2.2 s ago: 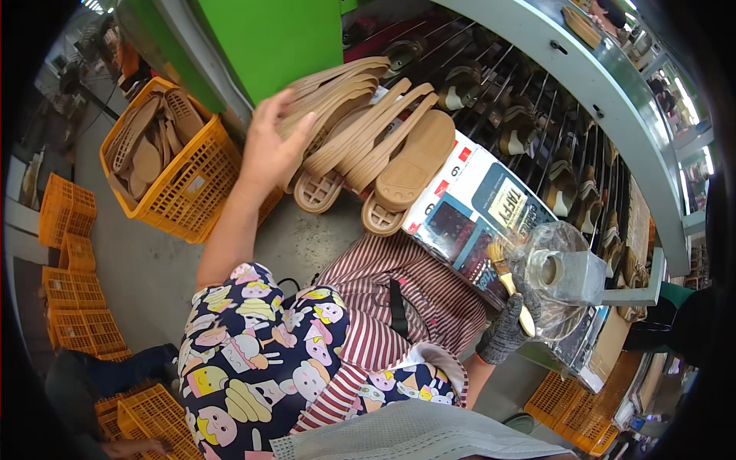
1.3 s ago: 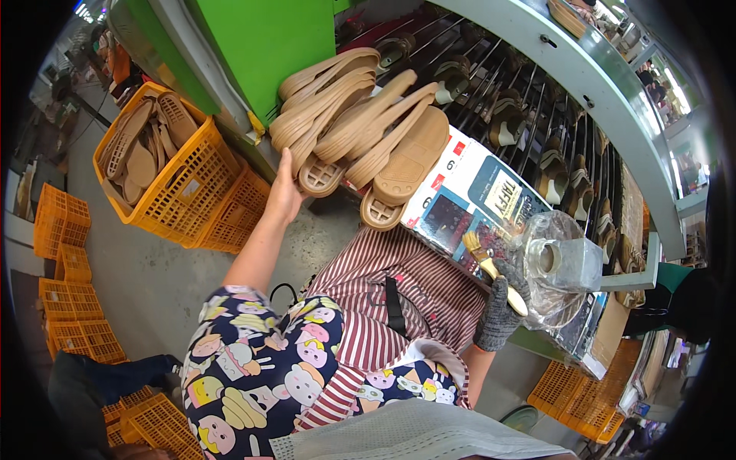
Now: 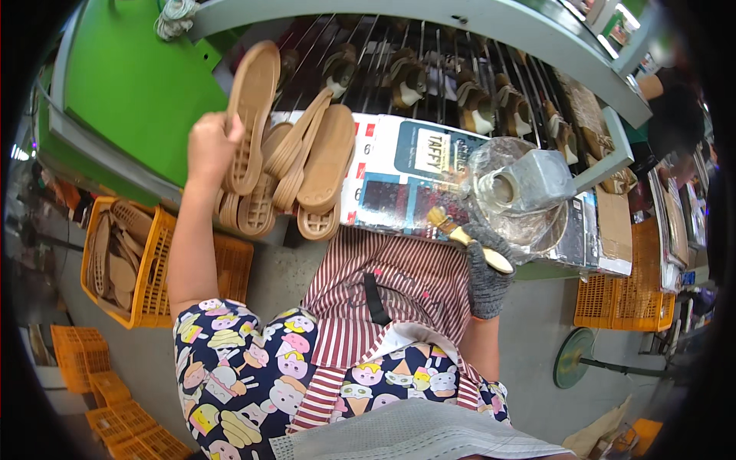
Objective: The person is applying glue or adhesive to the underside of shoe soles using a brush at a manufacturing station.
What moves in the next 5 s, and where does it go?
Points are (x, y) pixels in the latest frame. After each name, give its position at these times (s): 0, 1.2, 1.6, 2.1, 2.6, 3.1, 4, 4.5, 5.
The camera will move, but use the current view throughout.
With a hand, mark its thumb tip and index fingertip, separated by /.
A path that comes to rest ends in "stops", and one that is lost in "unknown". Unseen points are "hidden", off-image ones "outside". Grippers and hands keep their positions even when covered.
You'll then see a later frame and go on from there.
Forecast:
wooden-handled glue brush: (466, 239) (521, 201) (523, 198) (529, 207) (491, 208) (440, 220) (362, 249) (384, 222) (483, 213)
tan rubber shoe sole: (250, 117) (387, 230) (391, 202) (374, 178) (385, 202) (391, 210) (396, 206) (400, 221) (408, 212)
left hand: (237, 117)/(227, 125) (361, 223)/(396, 232) (363, 208)/(403, 198) (414, 210)/(406, 155) (434, 215)/(444, 182) (439, 222)/(437, 169) (431, 207)/(437, 170) (444, 262)/(461, 232) (421, 277)/(441, 240)
right hand: (469, 246)/(474, 236) (515, 194)/(515, 198) (518, 193)/(519, 196) (533, 201)/(531, 202) (496, 214)/(502, 205) (445, 224)/(447, 215) (353, 266)/(360, 243) (391, 229)/(384, 207) (497, 211)/(499, 201)

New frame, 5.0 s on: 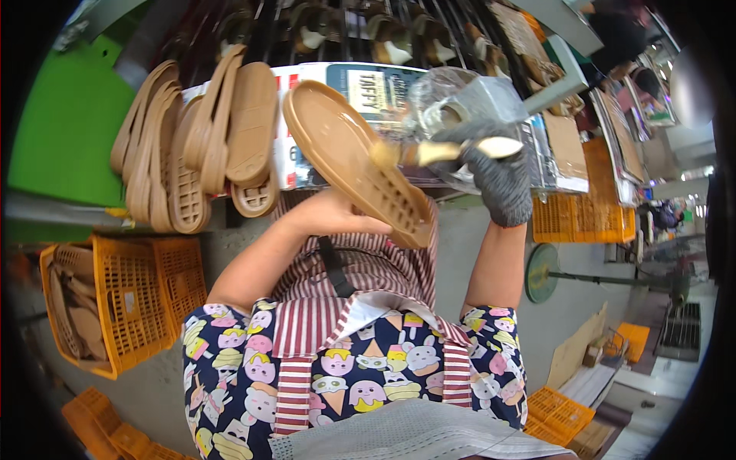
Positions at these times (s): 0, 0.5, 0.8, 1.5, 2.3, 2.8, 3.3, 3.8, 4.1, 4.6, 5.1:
wooden-handled glue brush: (443, 151) (473, 128) (489, 138) (434, 138) (398, 196) (418, 176) (465, 123) (429, 166) (416, 182) (400, 190) (422, 198)
tan rubber shoe sole: (357, 163) (350, 138) (361, 142) (384, 154) (368, 146) (372, 177) (372, 166) (351, 121) (351, 121) (349, 116) (343, 112)
left hand: (386, 233)/(398, 187) (327, 148)/(357, 141) (317, 137)/(362, 140) (339, 141)/(389, 153) (328, 123)/(367, 129) (342, 146)/(382, 162) (333, 146)/(375, 158) (322, 119)/(357, 121) (327, 124)/(351, 118) (323, 121)/(344, 113) (324, 130)/(332, 107)
right hand: (460, 147)/(459, 135) (466, 124)/(469, 125) (491, 132)/(489, 131) (434, 142)/(433, 127) (403, 201)/(395, 185) (431, 180)/(418, 162) (464, 125)/(464, 112) (435, 173)/(434, 160) (410, 192)/(418, 173) (394, 204)/(397, 184) (417, 203)/(423, 188)

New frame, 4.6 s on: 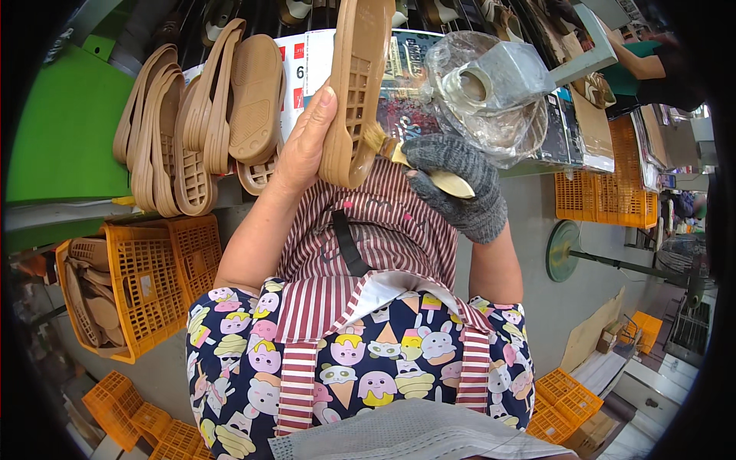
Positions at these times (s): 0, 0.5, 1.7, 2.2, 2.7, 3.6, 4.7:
wooden-handled glue brush: (416, 163) (442, 172) (454, 156) (439, 161) (501, 140) (463, 116) (482, 125)
tan rubber shoe sole: (358, 83) (350, 78) (276, 152) (301, 195) (336, 96) (332, 146) (351, 142)
left hand: (328, 89)/(354, 80) (328, 99)/(340, 74) (354, 167)/(354, 96) (366, 160)/(376, 122) (350, 152)/(345, 87) (274, 108)/(347, 111) (297, 132)/(349, 132)
right hand: (410, 178)/(413, 157) (436, 178)/(442, 161) (444, 159)/(448, 145) (440, 154)/(440, 148) (534, 144)/(524, 129) (461, 131)/(455, 109) (479, 121)/(480, 111)

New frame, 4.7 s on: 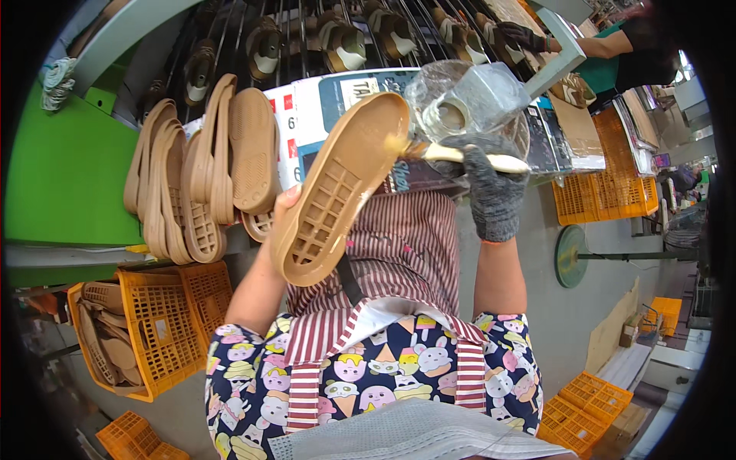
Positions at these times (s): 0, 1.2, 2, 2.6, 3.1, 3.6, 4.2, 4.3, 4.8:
wooden-handled glue brush: (454, 154) (471, 141) (481, 76) (469, 86) (472, 112) (463, 162) (446, 153) (425, 152) (397, 164)
tan rubber shoe sole: (342, 186) (316, 161) (358, 203) (353, 199) (314, 187) (257, 66) hidden hidden hidden
left hand: (292, 183)/(340, 177) (287, 175)/(319, 149) (309, 224)/(348, 217) (308, 219)/(352, 210) (271, 178)/(328, 166) (185, 72)/(273, 38) (154, 3)/outside (126, 80)/(136, 73) (186, 218)/(158, 213)
right hand: (451, 151)/(452, 142) (491, 154)/(495, 143) (471, 87)/(478, 74) (450, 97)/(460, 77) (474, 123)/(480, 108) (467, 178)/(467, 163) (454, 169)/(455, 150) (436, 167)/(435, 148) (408, 174)/(404, 157)

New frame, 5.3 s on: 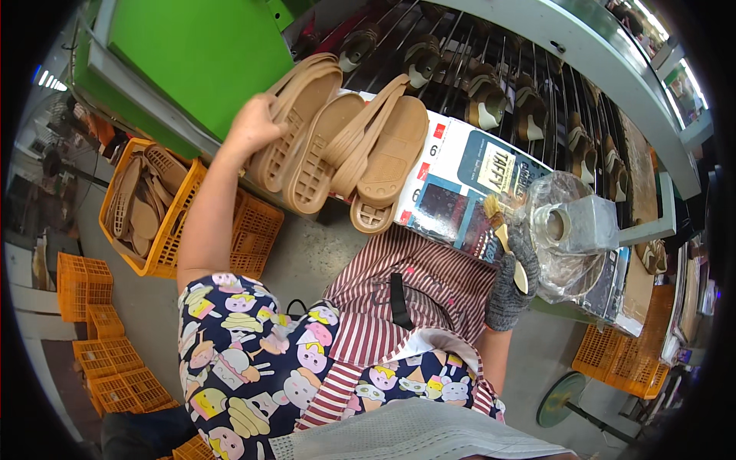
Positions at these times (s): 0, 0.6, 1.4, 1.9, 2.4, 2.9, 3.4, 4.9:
wooden-handled glue brush: (506, 243) (511, 246) (567, 242) (570, 251) (543, 256) (508, 251) (458, 249) (531, 237)
tan rubber shoe sole: hidden hidden (411, 151) (436, 187) (444, 212) (445, 227) (441, 226) (467, 232)
tan rubber shoe sole: (362, 121) (388, 122) (367, 122) stops
left hand: (283, 124)/(276, 103) (367, 152)/(363, 116) (418, 183)/(431, 114) (468, 227)/(465, 159) (487, 245)/(498, 199) (486, 254)/(499, 206) (458, 199)/(486, 193) (465, 284)/(494, 252)
right hand: (507, 256)/(513, 243) (514, 258)/(519, 245) (561, 237)/(571, 237) (568, 244)/(571, 243) (548, 260)/(553, 253) (502, 249)/(513, 242) (446, 252)/(461, 239) (539, 239)/(534, 228)

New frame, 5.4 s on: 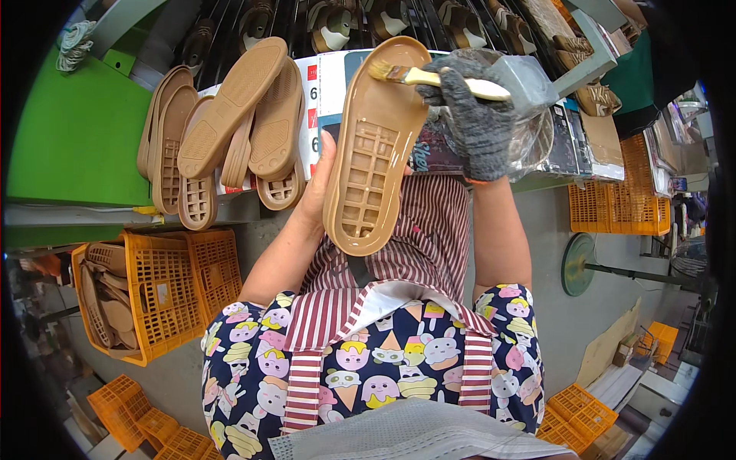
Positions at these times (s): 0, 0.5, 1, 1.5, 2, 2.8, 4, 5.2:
wooden-handled glue brush: (437, 79) (391, 155) (384, 176) (417, 141) (474, 90) (432, 163) (481, 170) (447, 170)
tan rubber shoe sole: (375, 145) (356, 123) (365, 143) (358, 170) (363, 154) (356, 126) (282, 127) (321, 206)
left hand: (318, 132)/(389, 134) (309, 112)/(369, 107) (325, 111)/(367, 114) (334, 133)/(388, 156) (327, 124)/(383, 134) (328, 111)/(365, 113) (348, 174)/(337, 96) (357, 187)/(354, 139)
right hand: (438, 78)/(437, 66) (390, 156)/(389, 141) (392, 174)/(378, 163) (430, 131)/(414, 120) (482, 91)/(476, 79) (421, 171)/(429, 148) (479, 166)/(484, 155) (437, 163)/(442, 157)

